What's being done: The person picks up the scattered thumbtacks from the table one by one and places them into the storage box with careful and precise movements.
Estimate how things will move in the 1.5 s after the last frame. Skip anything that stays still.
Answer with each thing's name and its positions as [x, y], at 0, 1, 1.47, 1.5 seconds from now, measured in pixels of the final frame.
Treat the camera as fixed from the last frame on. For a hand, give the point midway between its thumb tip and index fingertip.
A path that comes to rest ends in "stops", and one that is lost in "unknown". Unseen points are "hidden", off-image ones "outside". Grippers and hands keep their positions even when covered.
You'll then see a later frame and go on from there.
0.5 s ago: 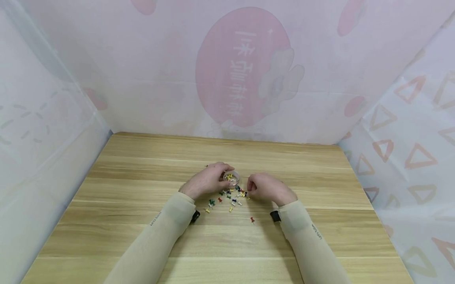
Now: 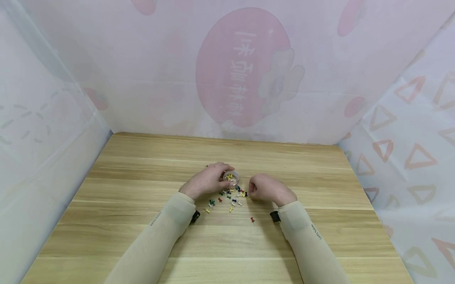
yellow thumbtack: [249, 196] [248, 183] [241, 177] [240, 177]
right hand: [246, 194] [244, 184] [235, 178] [235, 178]

